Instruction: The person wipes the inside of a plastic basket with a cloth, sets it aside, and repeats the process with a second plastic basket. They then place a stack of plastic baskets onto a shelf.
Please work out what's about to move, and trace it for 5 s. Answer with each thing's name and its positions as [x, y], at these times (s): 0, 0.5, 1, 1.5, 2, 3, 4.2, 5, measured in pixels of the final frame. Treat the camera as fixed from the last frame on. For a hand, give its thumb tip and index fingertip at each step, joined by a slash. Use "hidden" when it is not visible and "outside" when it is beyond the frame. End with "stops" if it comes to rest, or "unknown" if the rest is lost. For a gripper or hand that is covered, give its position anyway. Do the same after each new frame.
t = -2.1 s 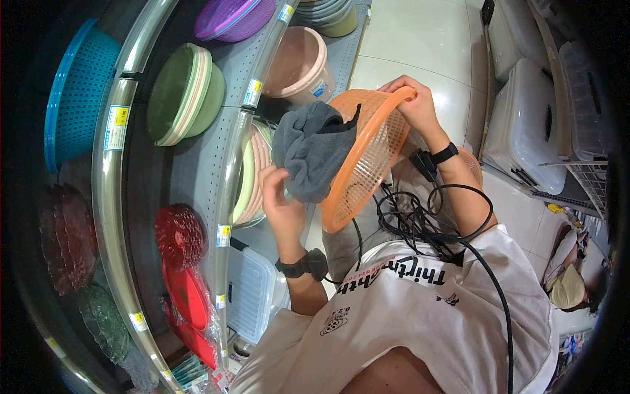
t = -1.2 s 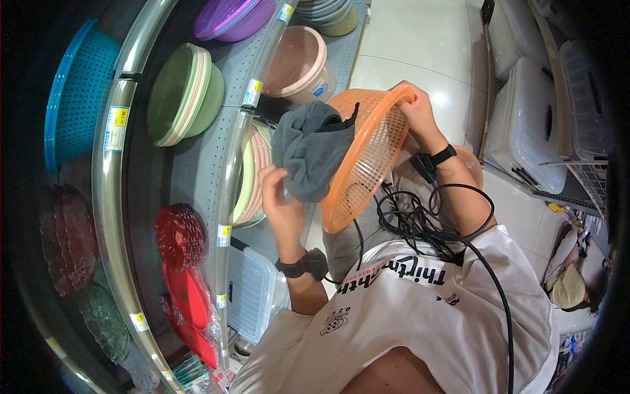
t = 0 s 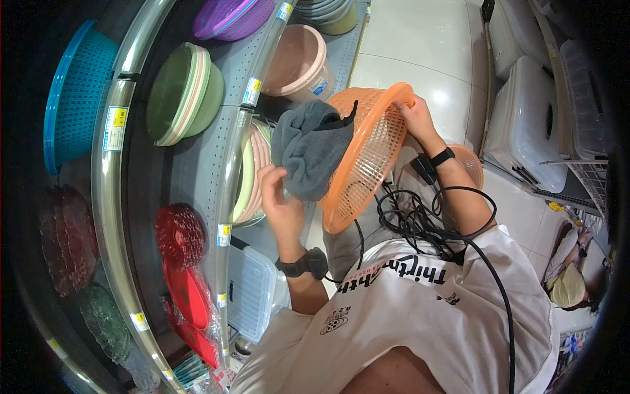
right hand: [389, 99]/[389, 99] [383, 101]/[389, 84] [372, 98]/[374, 84] [380, 97]/[386, 86] [383, 96]/[388, 86] [387, 96]/[391, 87] stops

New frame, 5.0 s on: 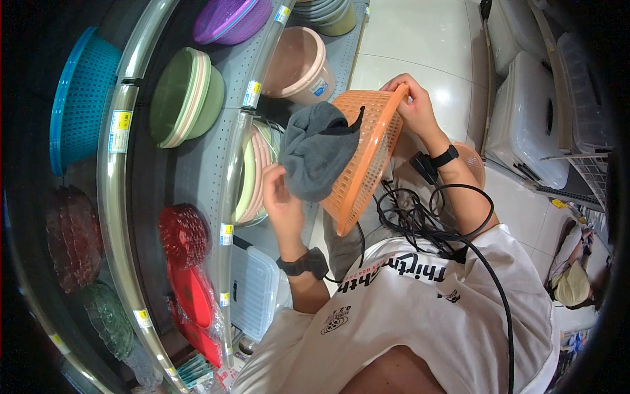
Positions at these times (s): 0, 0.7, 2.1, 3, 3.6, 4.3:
orange plastic basket: [362, 155] [347, 154] [336, 96] [463, 133] [458, 179] [455, 178]
gray cleaning cloth: [318, 150] [277, 148] [240, 60] stops
left hand: [305, 180]/[287, 167] [277, 171]/[267, 154] [290, 131]/[290, 121] [342, 156]/[344, 146] [344, 153]/[348, 142] [347, 151]/[351, 140]
right hand: [386, 94]/[389, 89] [384, 104]/[380, 106] [399, 92]/[390, 90] [466, 161]/[459, 161] [462, 207]/[461, 213] [457, 205]/[456, 214]

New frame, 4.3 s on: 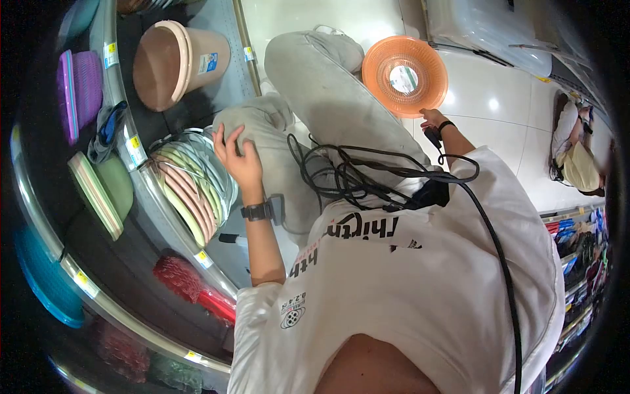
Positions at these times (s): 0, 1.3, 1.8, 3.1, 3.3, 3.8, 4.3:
orange plastic basket: [405, 77] [406, 80] [405, 70] [427, 33] [419, 18] [231, 204] [203, 229]
stack of blue and orange baskets: [404, 82] [397, 63] [397, 63] [373, 56] [347, 45] [174, 233] hidden
left hand: [244, 142]/[242, 128] [247, 128]/[249, 112] [247, 129]/[248, 115] [244, 153]/[236, 143] [237, 165]/[226, 152] [199, 206]/[207, 168] [214, 199]/[225, 169]
right hand: [419, 108]/[422, 115] [421, 100]/[418, 103] [423, 97]/[423, 102] [457, 73]/[446, 55] [451, 54]/[430, 38] [323, 96]/[299, 80] [271, 159]/[235, 102]

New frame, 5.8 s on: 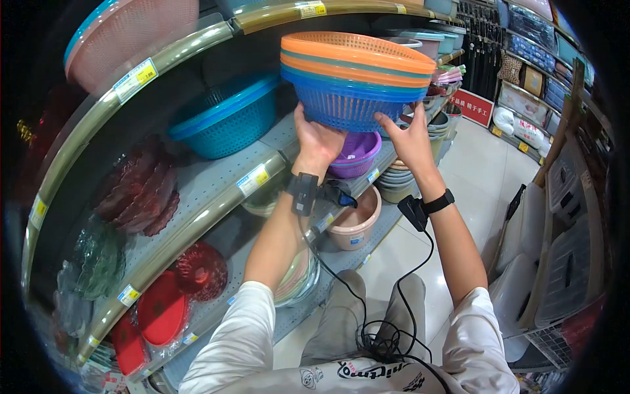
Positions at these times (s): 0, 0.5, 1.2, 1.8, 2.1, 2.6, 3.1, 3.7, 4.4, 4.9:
orange plastic basket: [358, 51] [345, 47] [323, 50] [321, 53] hidden hidden hidden hidden hidden hidden
stack of blue and orange baskets: [352, 94] [347, 84] [325, 77] [322, 82] [322, 82] hidden hidden hidden hidden hidden
left hand: [299, 103]/[330, 89] [327, 108]/[344, 110] [360, 305]/[362, 293] [360, 302]/[362, 296] [359, 302]/[361, 297] stops
right hand: [378, 116]/[412, 94] [365, 97]/[401, 75] [344, 86]/[367, 71] [379, 168]/[381, 163] [449, 334]/[444, 336] [434, 391]/[423, 391] [433, 388]/[421, 387] [432, 387]/[421, 386] [431, 393]/[419, 392] [432, 393]/[419, 393]

